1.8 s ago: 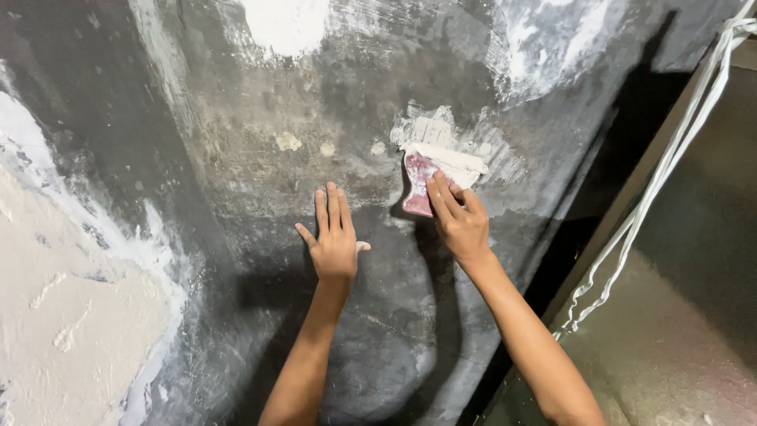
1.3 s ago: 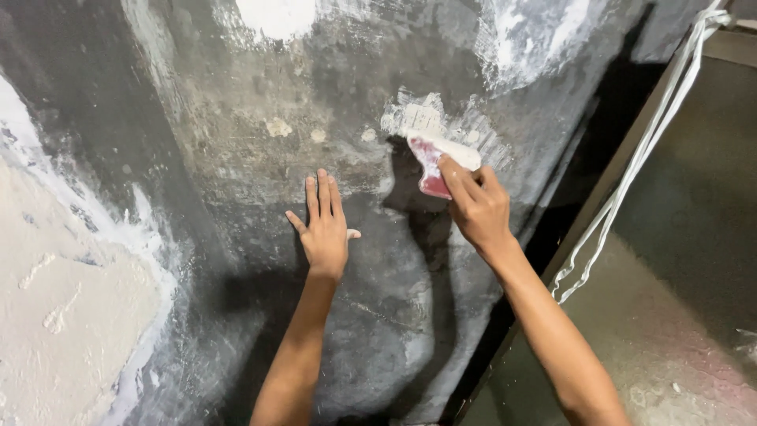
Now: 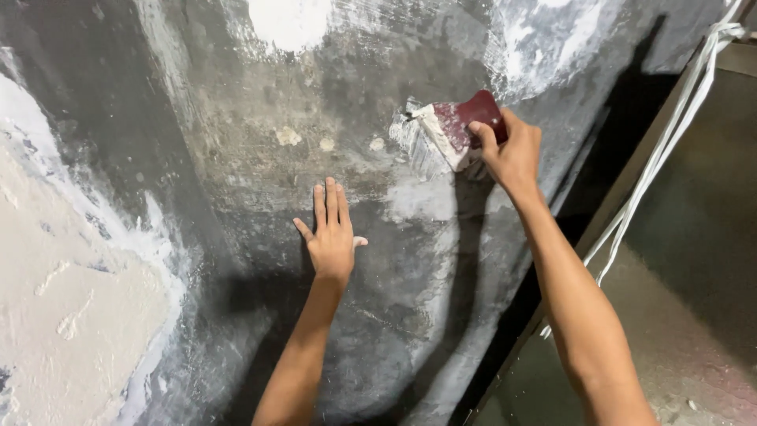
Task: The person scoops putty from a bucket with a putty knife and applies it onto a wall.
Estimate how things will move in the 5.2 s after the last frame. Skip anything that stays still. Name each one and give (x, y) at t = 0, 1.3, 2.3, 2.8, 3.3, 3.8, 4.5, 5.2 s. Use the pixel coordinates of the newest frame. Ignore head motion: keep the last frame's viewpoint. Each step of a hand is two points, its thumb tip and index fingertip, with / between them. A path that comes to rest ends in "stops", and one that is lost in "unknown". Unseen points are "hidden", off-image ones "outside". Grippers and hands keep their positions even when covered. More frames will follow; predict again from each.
dark red putty knife: (458, 128) (431, 189) (422, 206) (429, 128) (435, 171) (444, 159) (439, 166) (443, 191)
right hand: (477, 122)/(489, 126) (440, 214)/(426, 188) (442, 225)/(424, 206) (452, 151)/(433, 132) (454, 182)/(440, 167) (462, 176)/(445, 158) (450, 190)/(439, 168) (466, 212)/(449, 187)

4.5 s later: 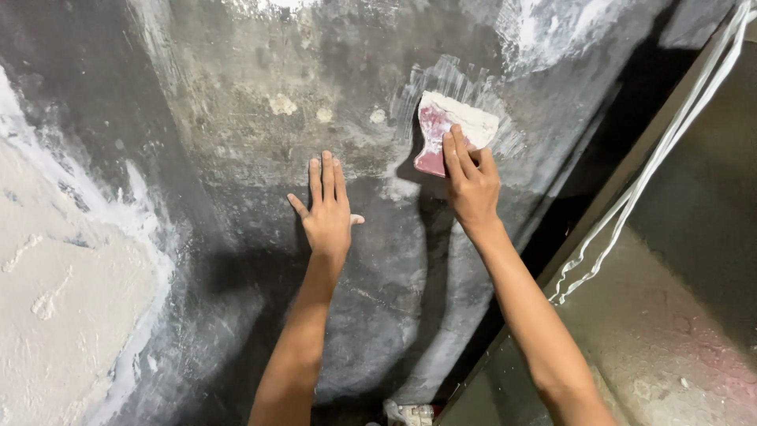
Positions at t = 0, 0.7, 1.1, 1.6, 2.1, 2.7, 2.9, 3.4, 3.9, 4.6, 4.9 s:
dark red putty knife: (447, 131) (450, 159) (449, 126) (443, 166) (441, 140) (457, 119) (441, 129) (432, 175) (442, 130) (461, 124) (438, 158)
right hand: (457, 158)/(447, 133) (473, 182)/(457, 155) (461, 154)/(449, 127) (467, 188)/(451, 164) (454, 167)/(442, 142) (470, 150)/(460, 123) (446, 160)/(437, 134) (454, 199)/(438, 172) (459, 153)/(444, 129) (479, 151)/(464, 128) (457, 186)/(439, 161)

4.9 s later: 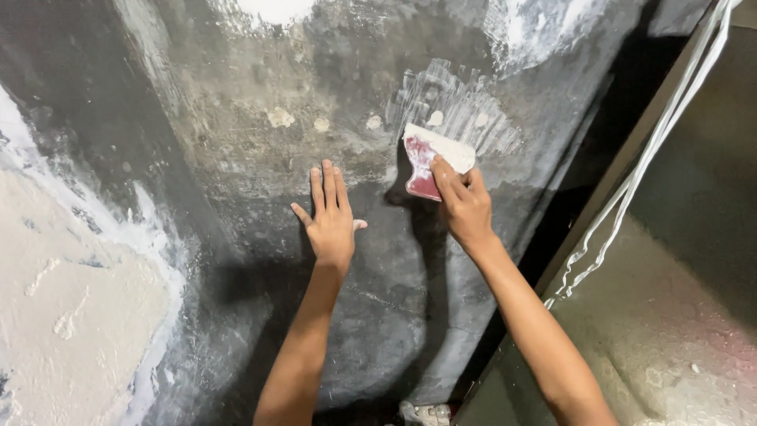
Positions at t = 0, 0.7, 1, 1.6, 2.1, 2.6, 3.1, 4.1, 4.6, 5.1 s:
dark red putty knife: (433, 160) (445, 121) (432, 158) (453, 118) (420, 184) (446, 125) (423, 188) (490, 132) (475, 172) (502, 126)
right hand: (453, 187)/(434, 163) (455, 152)/(445, 125) (445, 194)/(429, 161) (473, 145)/(457, 120) (442, 211)/(424, 184) (468, 149)/(449, 124) (447, 219)/(429, 188) (501, 170)/(490, 135) (495, 207)/(482, 168) (513, 162)/(501, 130)

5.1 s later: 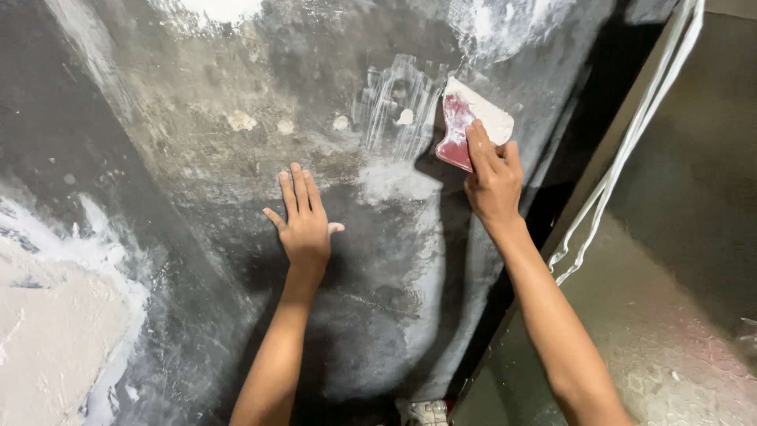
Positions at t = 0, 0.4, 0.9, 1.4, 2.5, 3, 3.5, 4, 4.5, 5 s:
dark red putty knife: (470, 124) (429, 194) (464, 140) (445, 163) (453, 157) (434, 163) (449, 162) (449, 171) (426, 214) (407, 234)
left hand: (345, 229)/(304, 173) (341, 229)/(302, 172) (340, 230)/(300, 174) (338, 232)/(299, 174) (338, 234)/(300, 177) (336, 234)/(299, 177) (333, 238)/(295, 182) (336, 243)/(298, 187) (334, 242)/(298, 184) (309, 295)/(261, 242)
right hand: (483, 160)/(468, 129) (449, 227)/(435, 195) (479, 182)/(469, 143) (467, 198)/(452, 163) (475, 184)/(459, 155) (451, 187)/(435, 164) (467, 195)/(453, 165) (467, 206)/(452, 174) (444, 233)/(433, 213) (414, 247)/(413, 253)

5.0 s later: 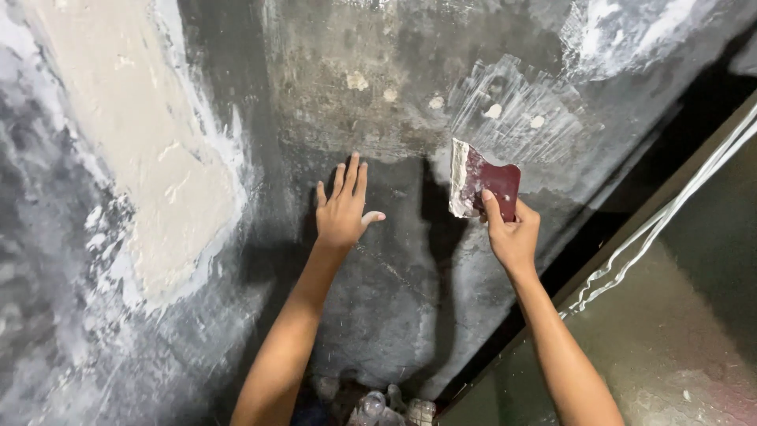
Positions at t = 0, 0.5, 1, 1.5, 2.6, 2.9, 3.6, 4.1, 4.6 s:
dark red putty knife: (483, 183) (463, 220) (449, 181) (446, 119) (436, 141) (443, 148) (428, 156) (452, 112) (438, 154)
left hand: (382, 218)/(362, 163) (359, 250)/(348, 226) (367, 196)/(357, 168) (381, 180)/(362, 134) (374, 178)/(366, 129) (371, 183)/(368, 133) (369, 182)/(368, 131) stops
right hand: (486, 194)/(482, 201) (468, 232)/(465, 238) (452, 190)/(448, 199) (453, 149)/(448, 123) (439, 167)/(428, 144) (460, 175)/(444, 150) (439, 179)/(425, 156) (460, 146)/(451, 118) (445, 182)/(433, 157)

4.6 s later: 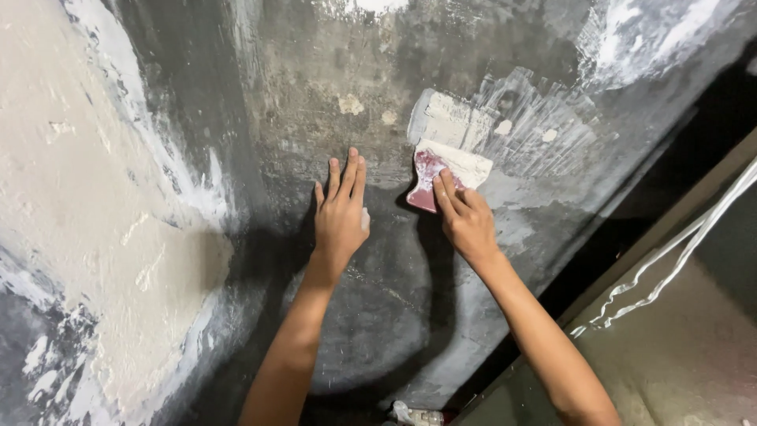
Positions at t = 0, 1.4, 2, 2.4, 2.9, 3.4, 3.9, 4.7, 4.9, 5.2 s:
dark red putty knife: (442, 175) (475, 122) (436, 183) (445, 129) (430, 185) (452, 128) (421, 203) (436, 161) (434, 178) (454, 142)
right hand: (453, 203)/(437, 179) (490, 157)/(479, 129) (462, 206)/(441, 186) (459, 160)/(447, 132) (446, 210)/(428, 187) (462, 152)/(452, 129) (447, 222)/(427, 201) (446, 189)/(434, 163) (450, 201)/(434, 178) (471, 178)/(459, 146)

